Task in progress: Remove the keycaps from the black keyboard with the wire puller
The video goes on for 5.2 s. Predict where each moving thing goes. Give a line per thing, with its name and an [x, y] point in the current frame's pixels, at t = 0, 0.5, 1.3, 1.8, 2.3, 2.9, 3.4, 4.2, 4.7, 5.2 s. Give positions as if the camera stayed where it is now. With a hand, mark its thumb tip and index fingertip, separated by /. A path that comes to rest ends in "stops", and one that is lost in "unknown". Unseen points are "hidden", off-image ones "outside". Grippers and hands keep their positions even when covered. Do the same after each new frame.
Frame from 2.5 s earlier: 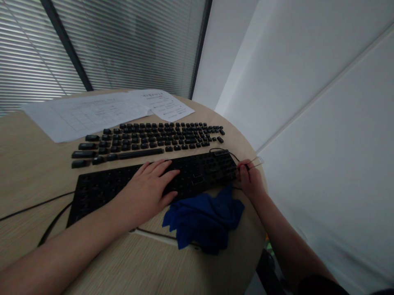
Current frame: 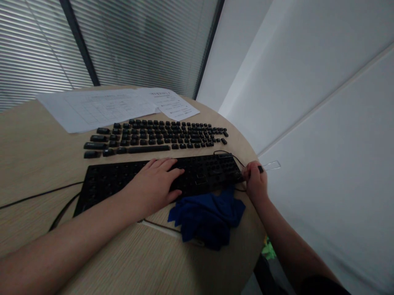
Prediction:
wire keycap puller with black handle: [259, 169] [256, 164] [199, 185] hidden hidden hidden hidden hidden [267, 144] [258, 160]
black keycap: hidden [236, 159] [182, 169] [180, 167] [184, 177] [221, 141] [217, 143] stops
left hand: [178, 190]/[182, 172] [187, 179]/[186, 169] [182, 171]/[173, 179] [182, 169]/[173, 176] [186, 176]/[177, 184] [181, 172]/[182, 173] [180, 170]/[181, 171] [182, 169]/[179, 174] [181, 170]/[180, 175] [179, 188]/[188, 171]
right hand: [252, 162]/[247, 173] [242, 157]/[237, 167] [189, 178]/[188, 184] [210, 161]/[202, 167] [187, 181]/[184, 175] [223, 142]/[222, 140] [218, 146]/[216, 143] [218, 144]/[216, 145] [279, 131]/[257, 136] [262, 154]/[253, 156]

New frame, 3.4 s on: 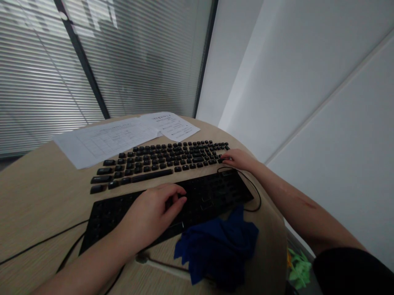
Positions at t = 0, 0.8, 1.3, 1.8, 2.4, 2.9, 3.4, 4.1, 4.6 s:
wire keycap puller with black handle: hidden hidden [272, 158] [265, 176] [273, 157] [265, 186] [263, 184] [261, 184] [252, 190]
left hand: [185, 197]/[186, 197] [187, 197]/[185, 201] [186, 198]/[185, 201] [186, 215]/[194, 195] [187, 216]/[194, 196] [191, 217]/[196, 196] stops
right hand: [223, 162]/[220, 159] [223, 160]/[221, 161] [282, 145]/[260, 150] [269, 169]/[260, 171] [276, 151]/[268, 156] [267, 174]/[258, 188] [256, 176]/[252, 187] [249, 180]/[250, 187] unknown

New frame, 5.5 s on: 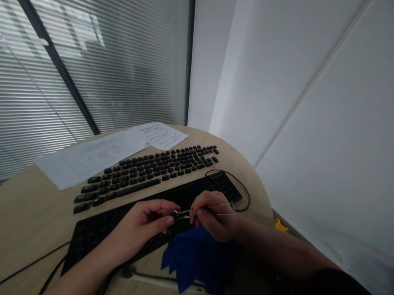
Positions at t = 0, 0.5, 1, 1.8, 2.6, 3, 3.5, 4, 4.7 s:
wire keycap puller with black handle: [203, 212] [205, 218] hidden hidden hidden hidden hidden outside outside
black keycap: [175, 214] [169, 204] [180, 218] [214, 160] [216, 161] [214, 162] hidden hidden hidden
left hand: [178, 219]/[180, 212] [173, 210]/[172, 205] [186, 223]/[185, 201] [170, 211]/[178, 195] [172, 211]/[178, 194] [168, 211]/[175, 207] [161, 198]/[156, 206] [114, 274]/[120, 277] outside/[166, 281]
right hand: [196, 214]/[194, 221] [215, 224]/[200, 227] [183, 224]/[174, 217] [215, 162]/[213, 160] [216, 164]/[213, 160] [225, 157]/[223, 154] [203, 213]/[191, 207] outside [214, 261]/[195, 247]

